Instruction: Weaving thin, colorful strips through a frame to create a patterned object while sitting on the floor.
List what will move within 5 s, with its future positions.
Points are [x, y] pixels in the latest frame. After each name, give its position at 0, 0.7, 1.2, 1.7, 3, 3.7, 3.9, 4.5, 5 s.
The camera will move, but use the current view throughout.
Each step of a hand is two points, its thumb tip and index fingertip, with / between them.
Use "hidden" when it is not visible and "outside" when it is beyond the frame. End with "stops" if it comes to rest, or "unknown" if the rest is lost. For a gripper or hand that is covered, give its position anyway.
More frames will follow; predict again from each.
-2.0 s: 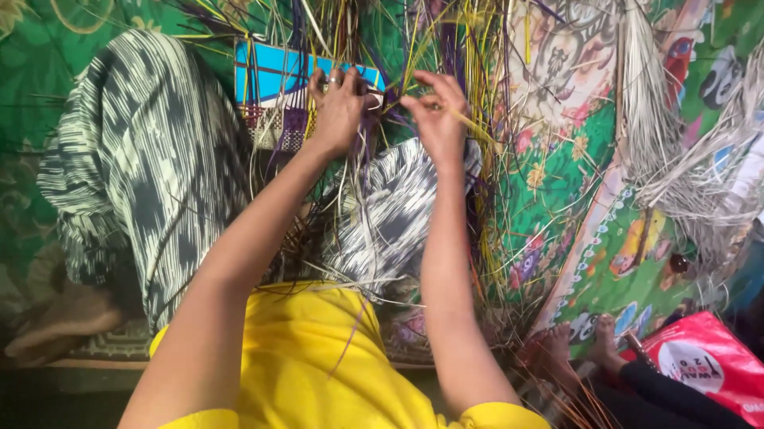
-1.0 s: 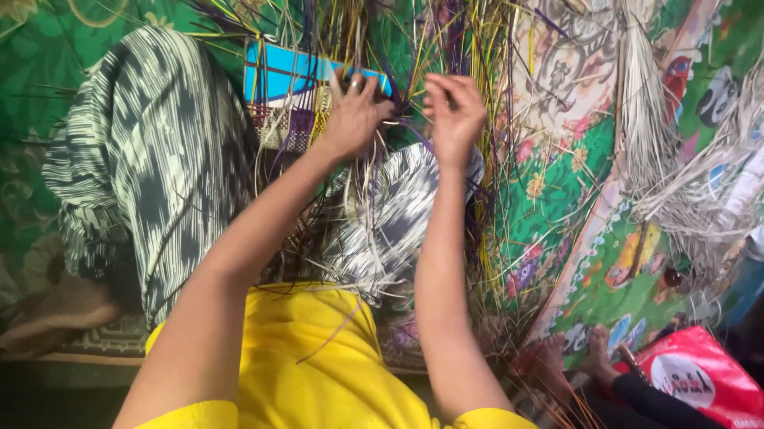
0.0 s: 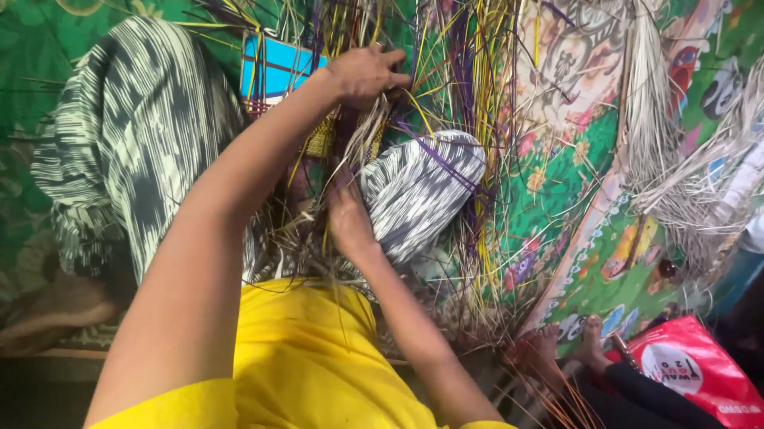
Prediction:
blue box frame with colorful woven strips: [313, 98] [322, 98] [323, 97] [322, 106] [318, 101] [316, 98] [317, 94] [322, 95] [328, 100]
left hand: [368, 79]/[407, 84] [400, 62]/[403, 56] [391, 40]/[394, 28] [354, 53]/[343, 33] [372, 135]/[373, 127] [303, 114]/[295, 117] [296, 108]/[289, 112] [221, 75]/[220, 77] [214, 47]/[205, 39]
right hand: [337, 200]/[330, 185] [418, 164]/[413, 143] [340, 240]/[322, 231] [345, 122]/[339, 103] [378, 132]/[381, 134] [323, 118]/[319, 111] [304, 106]/[298, 100] [271, 100]/[268, 91] [292, 113]/[254, 90]

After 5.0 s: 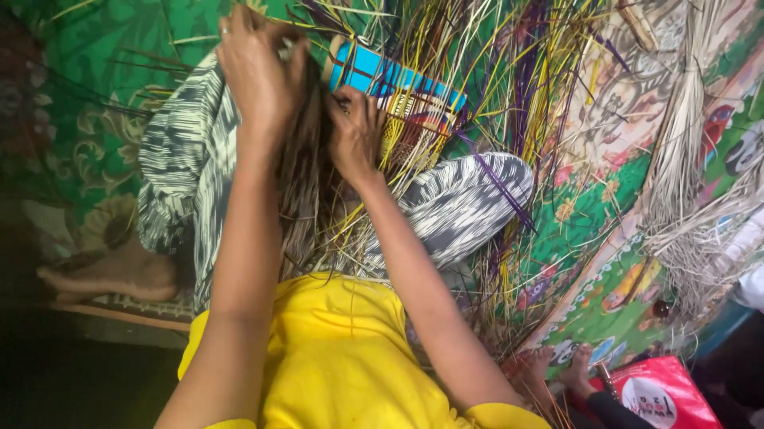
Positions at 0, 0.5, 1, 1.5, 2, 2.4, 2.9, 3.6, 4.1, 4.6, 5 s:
blue box frame with colorful woven strips: [389, 105] [396, 98] [389, 107] [399, 113] [402, 120] [402, 112] stops
left hand: [301, 46]/[294, 37] [216, 66]/[202, 55] [181, 68]/[174, 68] [353, 89]/[351, 92] [350, 83]/[354, 50] [361, 103]/[360, 88] [354, 87]/[349, 91] [364, 85]/[345, 89] [361, 90]/[350, 98] stops
right hand: [352, 113]/[321, 87] [345, 100]/[334, 90] [367, 120]/[373, 85] [463, 162]/[457, 151] [379, 63]/[383, 54] [425, 75]/[431, 60] [393, 63]/[396, 63] [370, 126]/[372, 93] [377, 136]/[403, 108] [374, 152]/[368, 155] [372, 154]/[366, 146]

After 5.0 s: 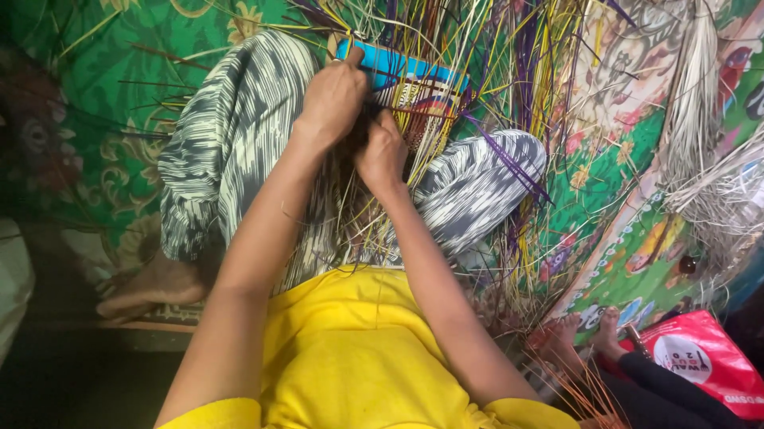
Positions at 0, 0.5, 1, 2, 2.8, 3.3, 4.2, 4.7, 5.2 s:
left hand: [353, 83]/[347, 92] [346, 82]/[343, 82] [352, 80]/[347, 86] [379, 101]/[375, 104] [375, 104]/[378, 93] [386, 93]/[381, 98] unknown
right hand: [372, 143]/[366, 135] [376, 138]/[367, 137] [376, 134]/[372, 131] [404, 126]/[399, 109] [396, 119]/[398, 113] [396, 116]/[404, 113] [371, 112]/[376, 103] [368, 90]/[364, 80] outside

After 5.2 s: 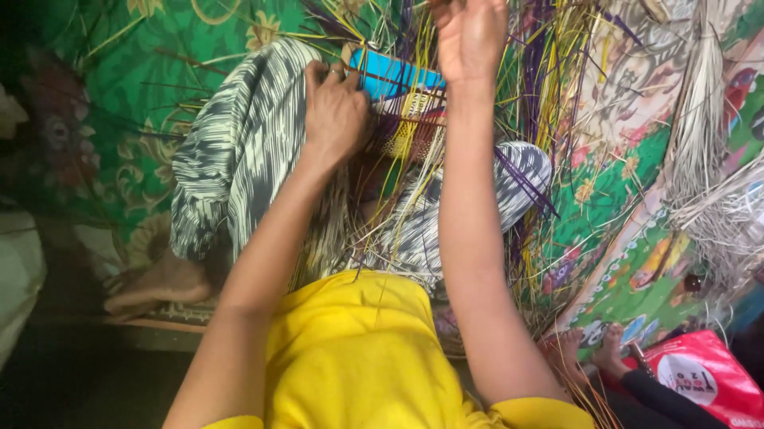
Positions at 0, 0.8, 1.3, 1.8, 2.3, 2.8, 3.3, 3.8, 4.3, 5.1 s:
right hand: outside [376, 99]/[378, 95] [375, 157]/[363, 147] [358, 207]/[348, 209] [380, 153]/[374, 132] [394, 76]/[384, 65] [384, 89]/[385, 79] [381, 122]/[380, 110] [390, 132]/[390, 122] [382, 154]/[379, 136]

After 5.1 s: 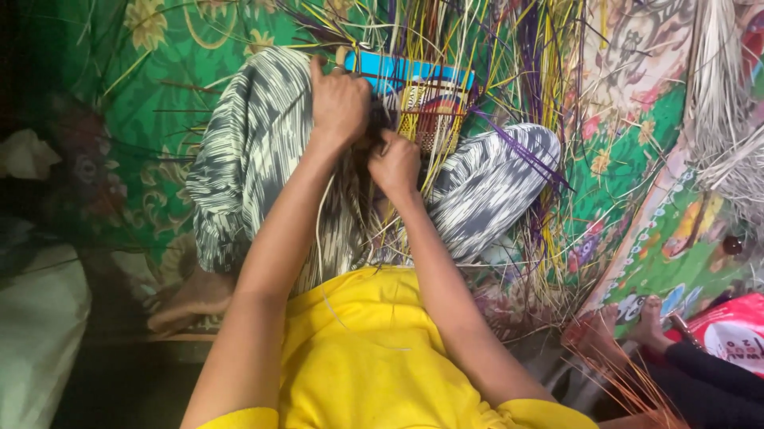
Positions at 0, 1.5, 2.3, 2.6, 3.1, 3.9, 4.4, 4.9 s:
left hand: [359, 87]/[354, 101] [366, 87]/[345, 102] [360, 95]/[357, 90] [362, 102]/[356, 93] [361, 97]/[361, 87] [354, 85]/[350, 88] [357, 85]/[354, 83] [360, 82]/[353, 80]
right hand: [383, 154]/[378, 136] [377, 77]/[380, 82] [380, 120]/[377, 113] [395, 63]/[401, 47] [442, 141]/[432, 139] [387, 120]/[373, 113] [388, 100]/[391, 68] [386, 108]/[376, 94]

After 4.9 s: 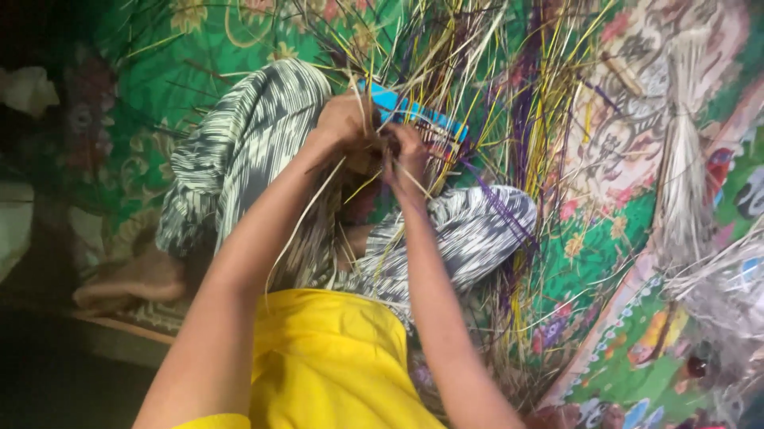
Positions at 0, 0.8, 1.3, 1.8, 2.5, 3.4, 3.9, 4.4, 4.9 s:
left hand: [370, 117]/[363, 115] [376, 128]/[370, 120] [373, 133]/[370, 124] [371, 128]/[370, 123] [358, 155]/[373, 129] [383, 136]/[383, 125] [385, 133]/[385, 128] [381, 132]/[380, 124] [383, 127]/[389, 129]
right hand: [385, 147]/[380, 132] [387, 132]/[396, 137] [381, 144]/[383, 134] [395, 121]/[401, 112] [416, 110]/[413, 103] [428, 132]/[421, 122] [413, 111]/[414, 105] [417, 142]/[408, 151] [421, 132]/[421, 125]

